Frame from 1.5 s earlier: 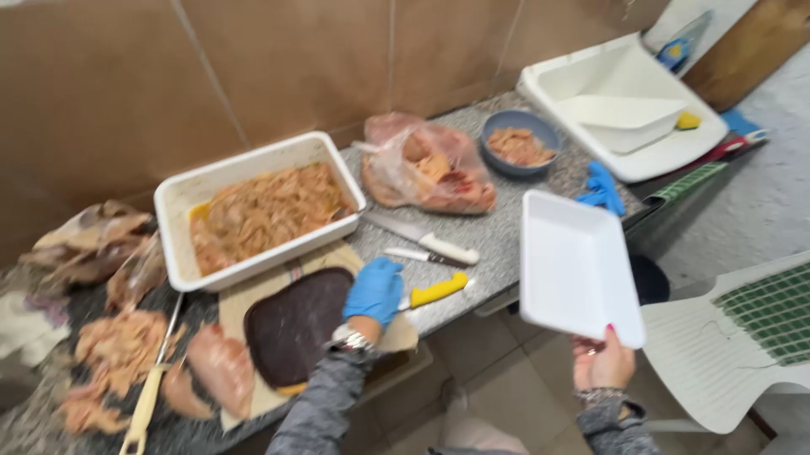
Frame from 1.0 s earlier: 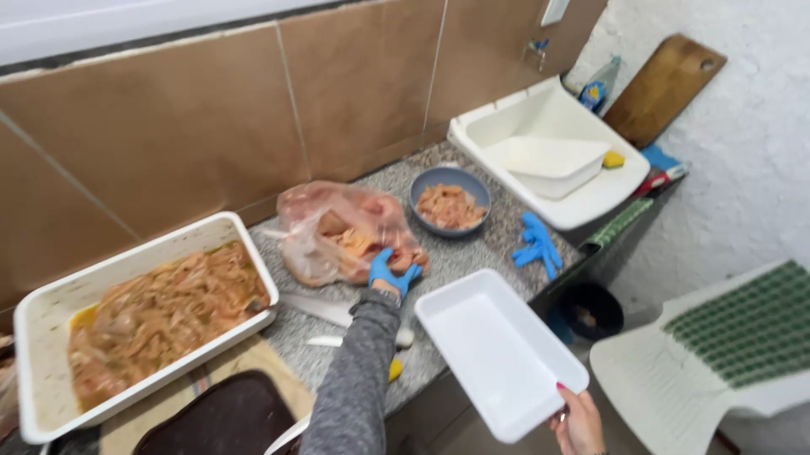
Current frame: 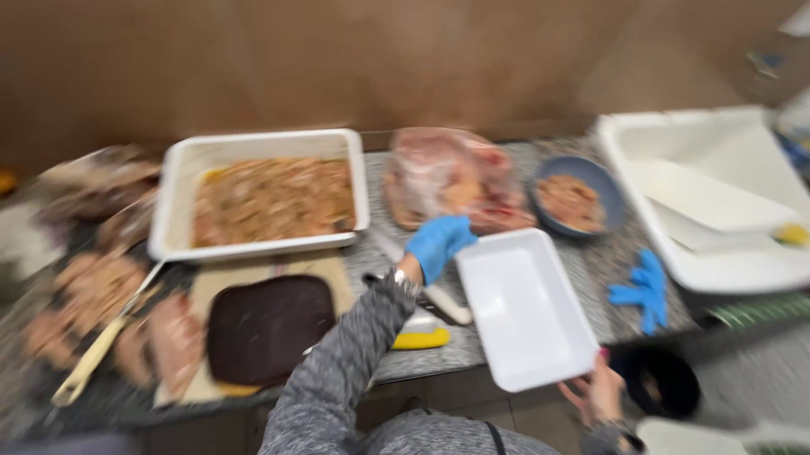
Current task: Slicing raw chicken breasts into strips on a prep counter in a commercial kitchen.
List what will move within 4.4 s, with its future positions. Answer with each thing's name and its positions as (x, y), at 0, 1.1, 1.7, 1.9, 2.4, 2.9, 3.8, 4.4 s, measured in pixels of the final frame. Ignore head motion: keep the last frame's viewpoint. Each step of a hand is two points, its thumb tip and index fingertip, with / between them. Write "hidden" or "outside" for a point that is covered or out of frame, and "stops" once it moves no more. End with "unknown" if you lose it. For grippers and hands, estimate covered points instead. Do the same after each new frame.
yellow-handled knife: (397, 340) (294, 335) (288, 321) (275, 328) (249, 329) (238, 338) (162, 339) (96, 370)
large chicken breast: (176, 341) (150, 321) (260, 325) (263, 319) (280, 321) (263, 329) (242, 336) (222, 332)
left hand: (456, 223)/(462, 223) (142, 324)/(145, 325) (224, 336)/(211, 326) (283, 340)/(259, 305) (274, 304)/(273, 308) (245, 364)/(227, 338) (233, 320)/(230, 312) (194, 346)/(201, 333)
right hand: (600, 351)/(581, 355) (372, 354)/(381, 333) (371, 345)/(377, 344) (353, 353)/(366, 351) (320, 355)/(344, 348) (319, 362)/(343, 354) (286, 351)/(304, 351) (243, 380)/(264, 376)

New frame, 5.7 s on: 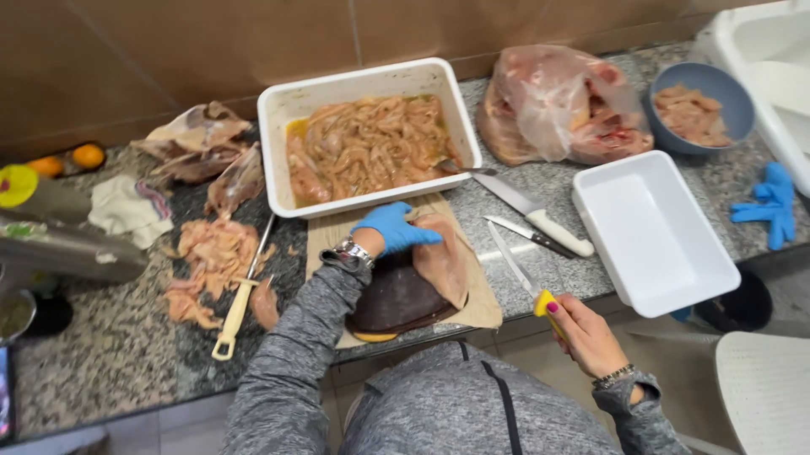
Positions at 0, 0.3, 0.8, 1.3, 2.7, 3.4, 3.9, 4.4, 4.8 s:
yellow-handled knife: (535, 294) (490, 298) (443, 299) (401, 286) (414, 313) (398, 313) (392, 313) (389, 318) (388, 326)
small chicken tenderloin: hidden (351, 286) (366, 291) (366, 293) (357, 290) (368, 282) (373, 287) (368, 292) (373, 316)
left hand: (433, 235)/(407, 208) (367, 276)/(352, 259) (373, 277)/(344, 256) (372, 288)/(372, 279) (307, 255)/(265, 226) (392, 302)/(355, 261) (391, 298)/(356, 260) (371, 289)/(355, 255) (391, 277)/(380, 239)
right hand: (553, 308)/(545, 318) (505, 319)/(503, 318) (454, 326)/(452, 289) (427, 314)/(398, 281) (429, 335)/(421, 306) (408, 335)/(404, 307) (402, 332)/(399, 303) (394, 333)/(392, 303) (394, 346)/(393, 316)

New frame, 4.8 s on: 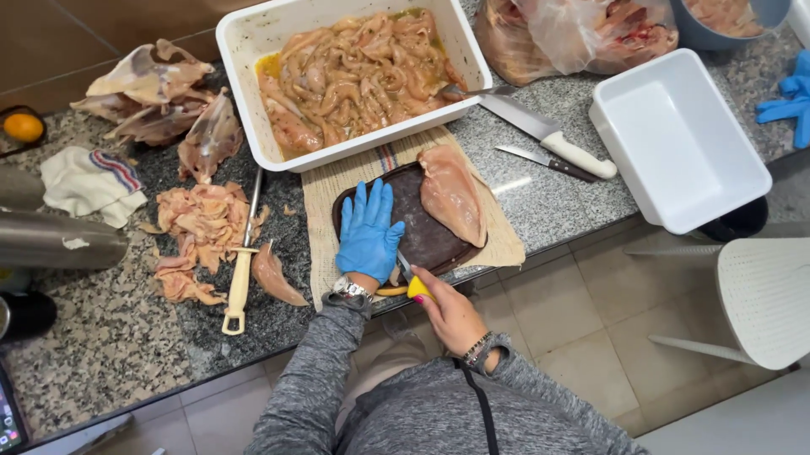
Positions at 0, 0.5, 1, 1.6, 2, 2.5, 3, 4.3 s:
yellow-handled knife: (411, 278) (420, 299) (434, 321) (459, 348) (441, 305) (430, 293) (445, 310) (487, 310)
small chicken tenderloin: (392, 269) (393, 272) (394, 261) (390, 255) (392, 259) (390, 258) (386, 255) (380, 252)
left hand: (407, 226)/(388, 186) (407, 223)/(385, 184) (402, 218)/(386, 182) (369, 262)/(381, 256) (368, 263)/(378, 259) (366, 263)/(378, 258) (364, 260)/(373, 257) (384, 243)/(332, 195)
right hand: (420, 298)/(415, 267) (432, 317)/(425, 286) (449, 344)/(440, 312) (475, 367)/(463, 335) (455, 328)/(447, 297) (443, 311)/(434, 282) (461, 326)/(447, 297) (501, 325)/(489, 292)

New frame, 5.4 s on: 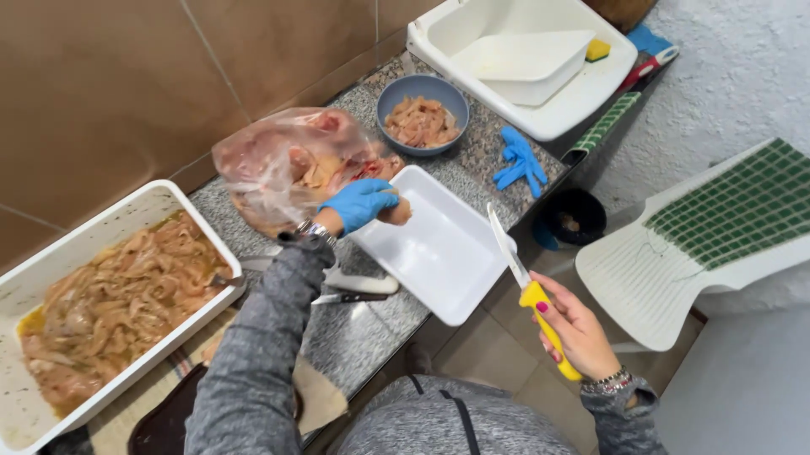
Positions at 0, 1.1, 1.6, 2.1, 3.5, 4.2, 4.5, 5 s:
yellow-handled knife: (526, 286) (392, 288) (319, 371) (313, 429) outside outside (230, 454) outside
large chicken breast: (213, 346) (213, 346) (216, 426) outside outside outside stops
small chicken tenderloin: (394, 211) (392, 245) stops
left hand: (393, 197)/(398, 202) (201, 378)/(193, 405) (245, 360)/(220, 361) (215, 441)/(194, 418) outside outside outside outside/(149, 444)
right hand: (542, 306)/(533, 277) (413, 293)/(405, 302) (343, 385)/(333, 381) (326, 449)/(323, 439) outside outside outside/(246, 445) outside

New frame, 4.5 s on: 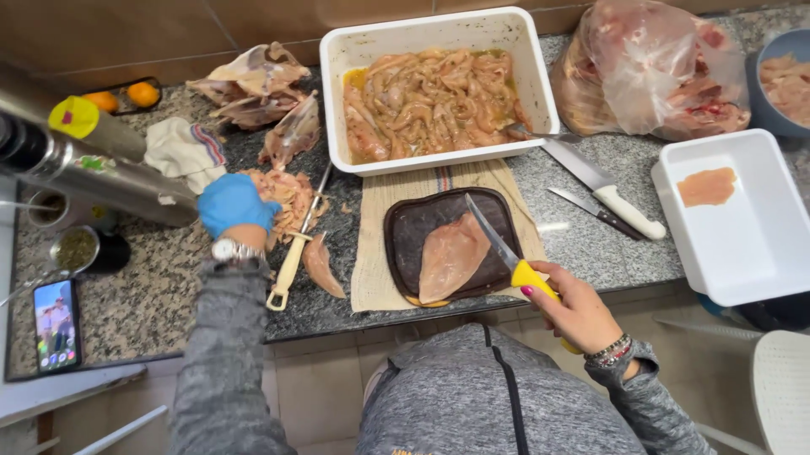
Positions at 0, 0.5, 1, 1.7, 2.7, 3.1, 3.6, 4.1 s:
yellow-handled knife: (516, 267) (521, 283) (515, 271) (506, 277) (478, 275) (482, 300) (477, 314) (466, 330)
left hand: (276, 204)/(255, 196) (457, 270)/(440, 217) (470, 305)/(467, 249) (475, 303)/(472, 246) (479, 294)/(473, 243) (477, 288)/(478, 241) (477, 286)/(481, 243) (482, 292)/(483, 246)
right hand: (528, 292)/(525, 269) (534, 308)/(535, 277) (528, 295)/(525, 266) (520, 299)/(512, 271) (489, 293)/(483, 267) (495, 314)/(491, 288) (489, 333)/(485, 305) (476, 349)/(474, 323)

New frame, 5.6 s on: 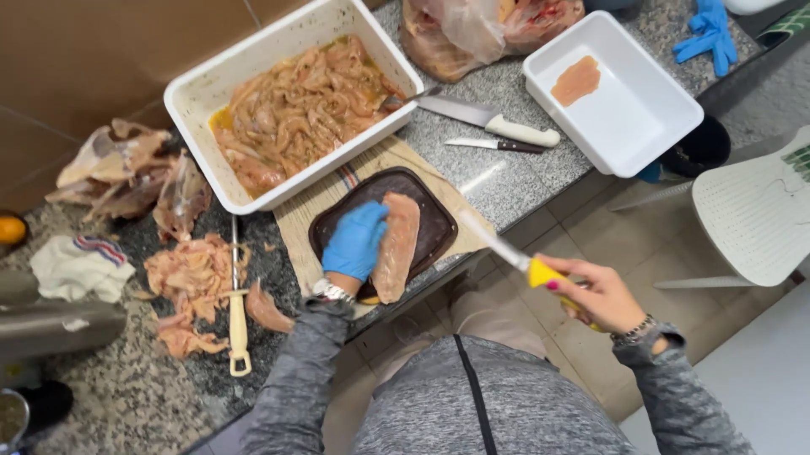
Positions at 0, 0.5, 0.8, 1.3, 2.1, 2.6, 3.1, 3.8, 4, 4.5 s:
yellow-handled knife: (529, 267) (566, 210) (678, 170) outside (743, 135) (493, 221) (467, 214) (453, 206) (456, 218) (446, 222)
large chicken breast: (396, 246) (396, 246) (396, 246) (396, 246) (396, 246) (396, 246) (406, 229) (408, 225) stops
thin chicken slice: hidden (384, 223) (528, 146) (706, 78) (626, 119) stops
left hand: (381, 225)/(384, 208) (406, 231)/(389, 227) (543, 146)/(522, 153) (726, 69)/(725, 72) (656, 38)/(649, 38) (393, 226)/(394, 207) (439, 248)/(410, 204) (441, 239)/(416, 196) stops
right hand: (550, 291)/(536, 267) (591, 234)/(577, 206) (700, 196)/(690, 168) outside (770, 161)/(752, 137) (525, 240)/(515, 219) (491, 230)/(485, 208) (477, 217)/(465, 200) (483, 229)/(471, 211) (470, 236)/(458, 216)

